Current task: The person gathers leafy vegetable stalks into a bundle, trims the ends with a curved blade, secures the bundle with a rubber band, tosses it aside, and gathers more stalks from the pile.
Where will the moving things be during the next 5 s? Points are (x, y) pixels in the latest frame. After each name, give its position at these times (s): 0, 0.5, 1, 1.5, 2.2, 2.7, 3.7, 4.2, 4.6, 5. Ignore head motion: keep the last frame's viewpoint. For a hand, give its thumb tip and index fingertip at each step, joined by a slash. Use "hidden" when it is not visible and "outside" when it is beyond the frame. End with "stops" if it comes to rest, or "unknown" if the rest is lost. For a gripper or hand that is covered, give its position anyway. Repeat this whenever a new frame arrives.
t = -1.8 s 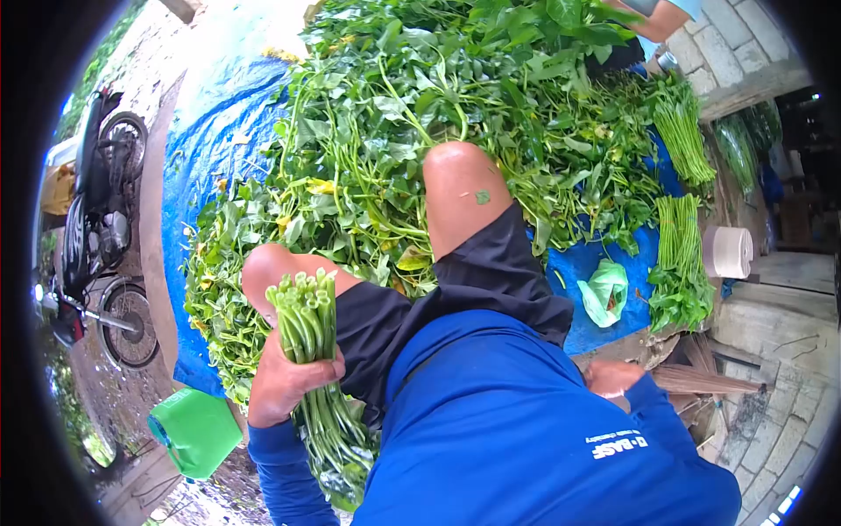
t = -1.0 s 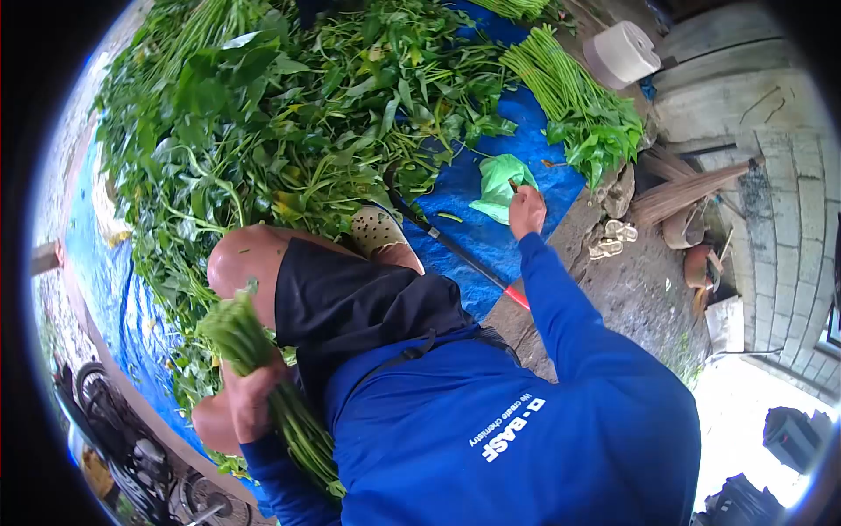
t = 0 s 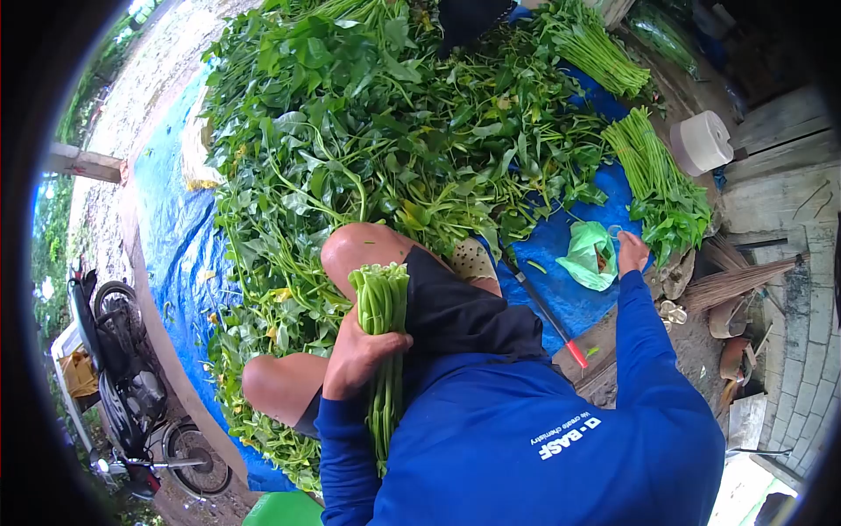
thick bundle of leafy green stalks: (385, 362) (384, 360) (386, 357) (386, 352) (372, 362) (389, 342) (361, 359) (396, 385) (310, 414) (273, 427)
yellow rubber band: (614, 231) (615, 227) (618, 224) hidden hidden hidden (369, 351) (388, 382) (297, 387) (248, 392)
left hand: (403, 339)/(399, 326) (401, 342)/(395, 329) (401, 338)/(399, 328) (420, 348)/(374, 277) (334, 290)/(358, 291) (363, 295)/(361, 321) (322, 345)/(331, 330) (351, 350)/(352, 332) (319, 424)/(335, 371) (283, 443)/(261, 357)
right hand: (620, 231)/(622, 230) (622, 227)/(625, 225) (621, 219)/(618, 214) (366, 329)/(361, 298) (356, 334)/(345, 300) (410, 338)/(402, 305) (411, 344)/(394, 306) (392, 312)/(386, 326) (331, 331)/(310, 315) (211, 377)/(204, 355)

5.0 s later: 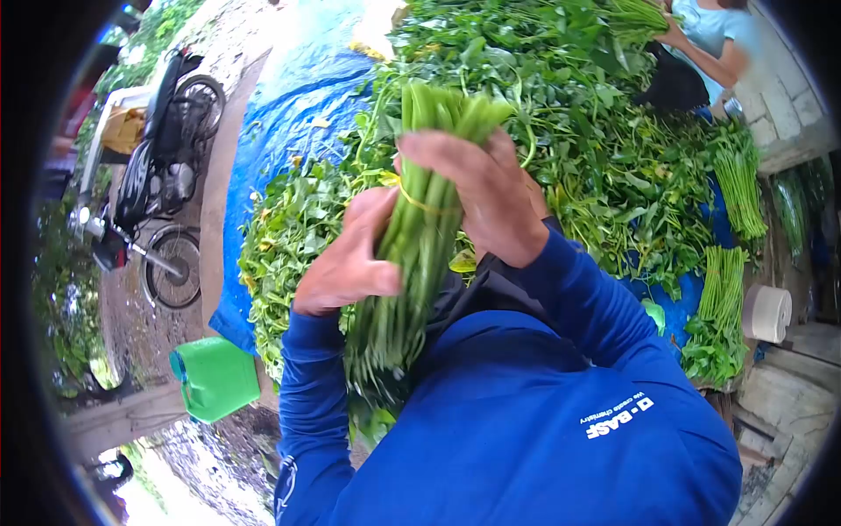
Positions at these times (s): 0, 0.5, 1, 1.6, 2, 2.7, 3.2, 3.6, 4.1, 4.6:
thick bundle of leafy green stalks: (414, 256) (300, 22) (325, 66) (369, 25) (375, 32) (325, 48) (377, 37) (392, 13) (464, 27) (565, 97)
yellow rubber band: (423, 206) hidden hidden outside outside outside hidden hidden hidden (761, 108)

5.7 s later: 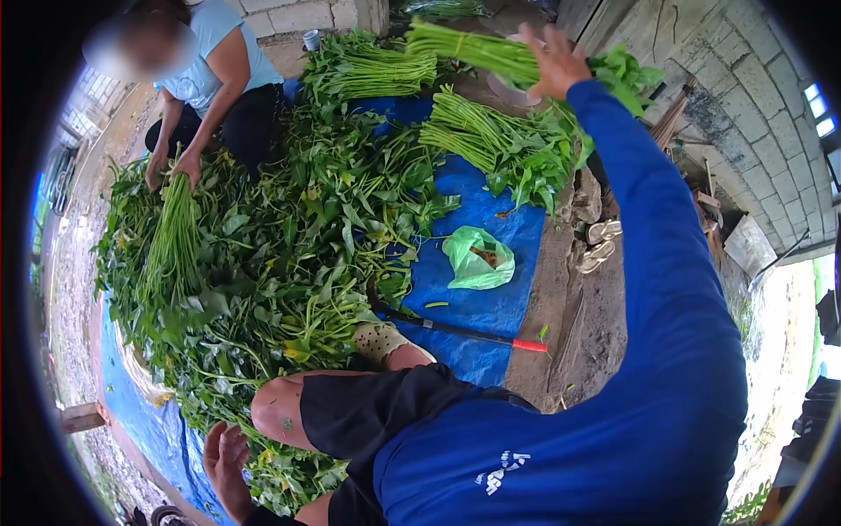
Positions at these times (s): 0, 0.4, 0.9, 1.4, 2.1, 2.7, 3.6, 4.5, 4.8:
thick bundle of leafy green stalks: (526, 63) (496, 122) stops
long curved thick leafy stalk: hidden hidden (249, 391) (241, 390) (223, 498) (232, 510) (226, 521) (220, 516) (223, 506)
short straight leafy stalk: hidden hidden (215, 395) (215, 395) (215, 395) (215, 395) (220, 389) (182, 448) (200, 484)
left hand: (222, 435)/(222, 423) (226, 467)/(226, 457) (222, 480)/(219, 469) (238, 491)/(231, 486) (210, 492)/(221, 482) (214, 510)/(219, 499) (212, 519)/(216, 512) (215, 515)/(221, 508) (215, 502)/(222, 493)
right hand: (534, 72)/(526, 28) (532, 75)/(537, 54) (233, 327)/(236, 316) (230, 367)/(232, 367) (224, 479)/(218, 473) (273, 476)/(284, 480) (239, 375)/(239, 370) (233, 446)/(224, 434) (258, 480)/(247, 471)

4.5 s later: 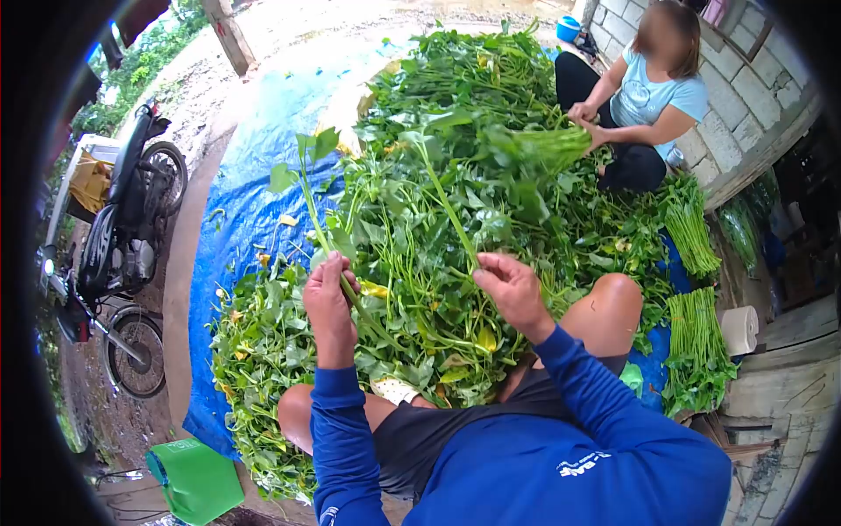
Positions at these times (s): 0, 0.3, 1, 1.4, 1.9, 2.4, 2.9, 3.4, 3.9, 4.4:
long curved thick leafy stalk: (334, 263) (370, 270) (373, 282) (344, 289) (358, 307) (364, 300) (319, 295) (316, 293) (351, 267) (351, 295)
short straight leafy stalk: (444, 204) (400, 235) (368, 273) (340, 282) (361, 299) (366, 293) (321, 291) (324, 290) (356, 257) (352, 280)
stalk with long pointed leaves: hidden hidden hidden hidden hidden hidden hidden (553, 237) (538, 211) (543, 257)
left hand: (331, 255)/(345, 263) (367, 257)/(381, 263) (359, 258)/(371, 267) (311, 253)/(321, 260) (337, 255)/(352, 261) (345, 257)/(354, 265) (297, 255)/(306, 263) (309, 256)/(317, 267) (349, 234)/(356, 249) (346, 255)/(353, 269)
right hand: (478, 275)/(476, 257) (449, 314)/(441, 295) (446, 340)/(438, 328) (472, 378)/(461, 372) (435, 304)/(429, 297) (388, 315)/(384, 317) (509, 256)/(509, 253) (584, 229)/(583, 228) (584, 213)/(578, 206) (581, 242)/(585, 252)

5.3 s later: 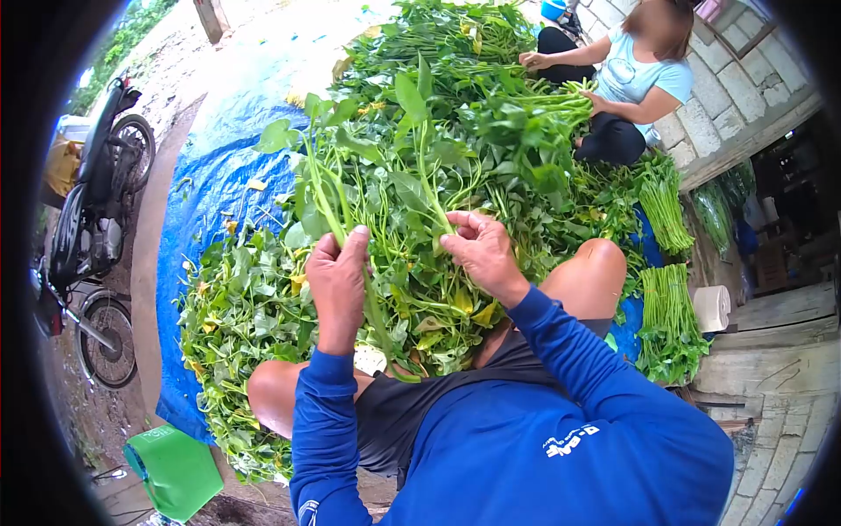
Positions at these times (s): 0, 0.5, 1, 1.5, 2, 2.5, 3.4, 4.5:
long curved thick leafy stalk: (347, 252) (379, 268) (325, 283) (328, 279) (305, 276) (331, 252) (283, 271) (306, 253)
short straight leafy stalk: (351, 237) (377, 248) (332, 259) (336, 256) (307, 249) (334, 244) (284, 256) (310, 240)
stalk with long pointed leaves: (431, 191) (380, 228) (331, 249) (337, 248) (304, 244) (340, 248) (279, 246) (305, 229)
left hand: (360, 227)/(362, 243) (376, 234)/(391, 244) (314, 222)/(334, 236) (315, 219)/(332, 230) (283, 219)/(297, 228) (328, 220)/(339, 231) (266, 221)/(278, 236) (296, 197)/(305, 213)
right hand: (443, 240)/(447, 218) (397, 271)/(387, 249) (414, 272)/(405, 266) (404, 304)/(404, 295) (434, 294)/(434, 285) (380, 295)/(379, 276) (473, 233)/(471, 232) (497, 232)/(528, 226)

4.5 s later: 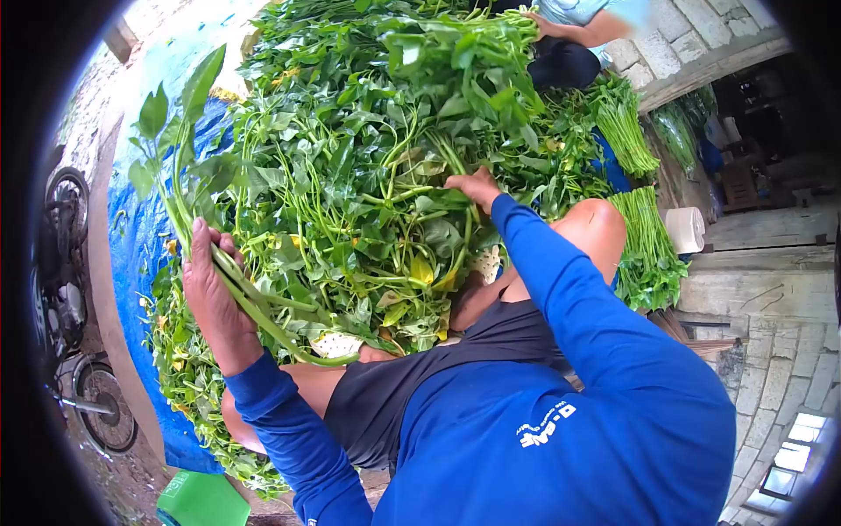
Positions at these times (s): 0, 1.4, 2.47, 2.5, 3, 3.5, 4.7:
long curved thick leafy stalk: (226, 283) (219, 296) (222, 346) (222, 349) (239, 349) (225, 353) (249, 313)
short straight leafy stalk: (226, 266) (205, 272) (211, 326) (211, 328) (224, 326) (210, 331) (241, 294)
stalk with long pointed leaves: (217, 255) (196, 263) (200, 316) (201, 319) (215, 318) (201, 324) (229, 281)
loose tangled clump of leafy stalks: (449, 171) (463, 90) (362, 240) stops
slender arched leafy stalk: hidden hidden hidden hidden (339, 206) (297, 159) (249, 295)
left hand: (196, 222)/(212, 236) (161, 231)/(180, 238) (165, 286)/(179, 290) (166, 286)/(180, 290) (182, 289)/(196, 294) (179, 300)/(196, 307) (238, 261)/(251, 273)
right hand: (445, 183)/(480, 170) (482, 55)/(469, 54) (437, 153)/(433, 144) (437, 155)/(433, 146) (369, 227)/(374, 218) (370, 221)/(357, 202) (418, 177)/(414, 174)

